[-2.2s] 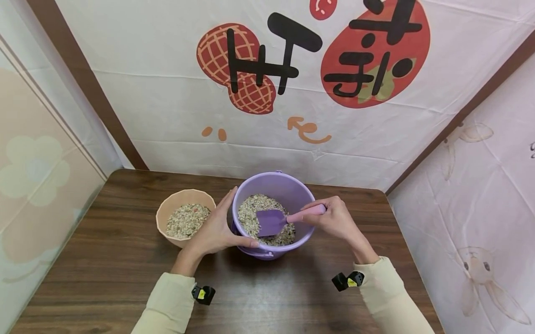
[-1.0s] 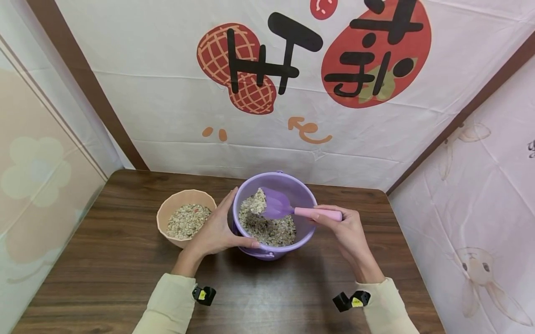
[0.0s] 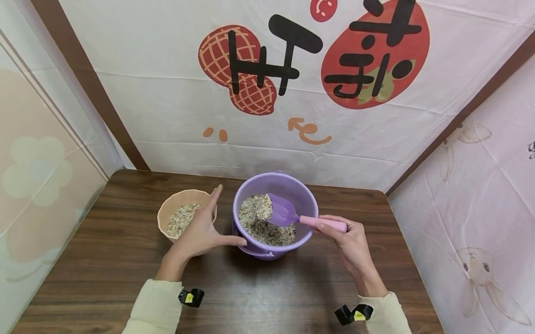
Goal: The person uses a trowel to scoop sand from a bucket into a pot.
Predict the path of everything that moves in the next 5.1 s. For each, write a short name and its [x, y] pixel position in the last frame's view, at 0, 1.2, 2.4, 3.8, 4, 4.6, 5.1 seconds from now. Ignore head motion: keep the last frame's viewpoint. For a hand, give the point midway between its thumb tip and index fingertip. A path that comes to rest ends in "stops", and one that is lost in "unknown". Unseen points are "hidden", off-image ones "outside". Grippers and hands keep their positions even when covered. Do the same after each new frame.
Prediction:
purple trowel with pink handle: [297, 218] [281, 211] [237, 200] [256, 189] [274, 189] [299, 210] [300, 212]
left hand: [222, 210] [167, 217] stops
right hand: [306, 219] [292, 212] [237, 197] [262, 190] [282, 190] [305, 209] [306, 212]

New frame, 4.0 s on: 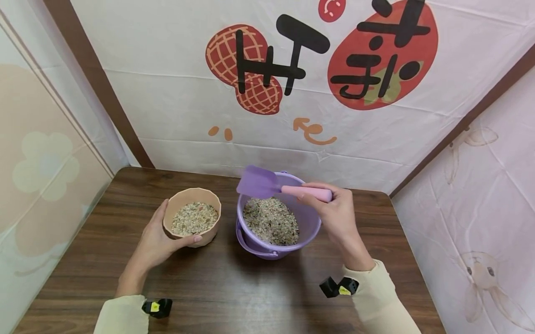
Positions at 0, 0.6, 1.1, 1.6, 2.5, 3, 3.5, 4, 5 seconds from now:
purple trowel with pink handle: [279, 188] [304, 210] [305, 212] [305, 212] [303, 217] [297, 225] [289, 219] [285, 215] [293, 210]
left hand: [172, 216] [172, 215] [173, 214] [209, 208] [242, 212] [242, 212] unknown
right hand: [287, 190] [310, 209] [310, 212] [310, 213] [305, 215] [295, 222] [288, 216] [286, 212] [297, 209]

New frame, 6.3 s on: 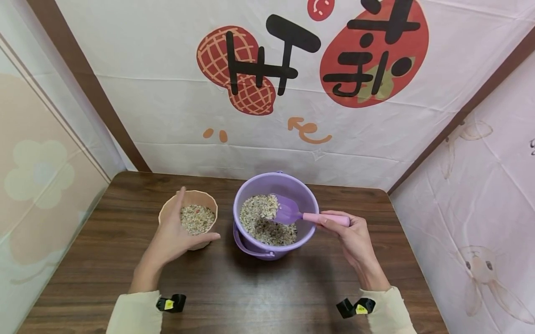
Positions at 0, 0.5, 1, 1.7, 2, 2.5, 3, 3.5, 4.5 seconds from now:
purple trowel with pink handle: [301, 216] [296, 214] [258, 207] [230, 214] [226, 216] [225, 215] [231, 209] [272, 200] [303, 212]
left hand: [190, 209] [167, 218] stops
right hand: [307, 215] [304, 214] [265, 204] [232, 210] [227, 212] [219, 213] [226, 209] [277, 203] [309, 213]

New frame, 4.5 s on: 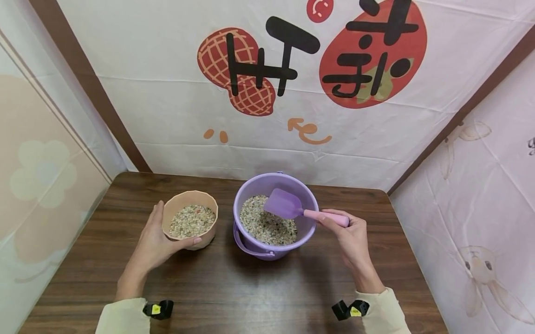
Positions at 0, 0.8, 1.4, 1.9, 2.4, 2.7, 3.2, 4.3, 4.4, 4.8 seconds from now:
purple trowel with pink handle: [303, 212] [302, 212] [302, 219] [288, 214] [282, 213] [279, 215] [284, 210] [304, 214] stops
left hand: [169, 217] [230, 215] [238, 214] stops
right hand: [308, 213] [308, 212] [297, 216] [288, 210] [283, 210] [281, 211] [290, 209] [310, 214] stops

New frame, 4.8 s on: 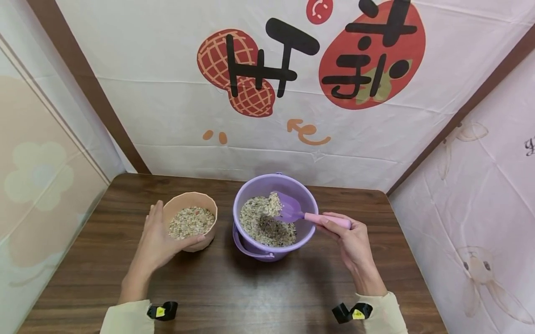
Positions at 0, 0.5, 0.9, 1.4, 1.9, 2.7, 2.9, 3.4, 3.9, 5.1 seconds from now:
purple trowel with pink handle: [303, 215] [287, 208] [240, 207] [213, 209] [206, 208] [227, 201] [241, 198] [279, 202] [301, 209] [302, 212]
right hand: [311, 216] [296, 208] [246, 204] [210, 204] [201, 205] [228, 202] [244, 200] [286, 204] [306, 211] [307, 213]

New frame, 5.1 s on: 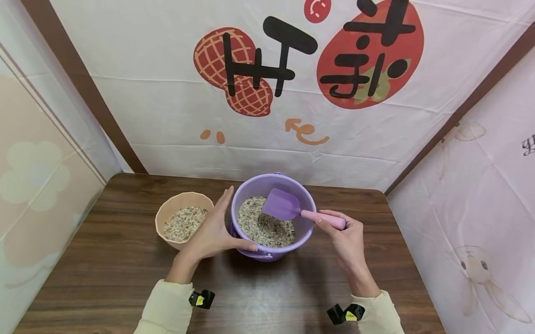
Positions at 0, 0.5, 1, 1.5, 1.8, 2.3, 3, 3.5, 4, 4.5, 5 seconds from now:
purple trowel with pink handle: [300, 212] [299, 217] [295, 219] [292, 218] [292, 218] [286, 217] [277, 213] [285, 209] [299, 214] stops
right hand: [305, 213] [300, 216] [291, 216] [292, 213] [292, 215] [285, 211] [280, 208] [289, 206] [305, 213] stops

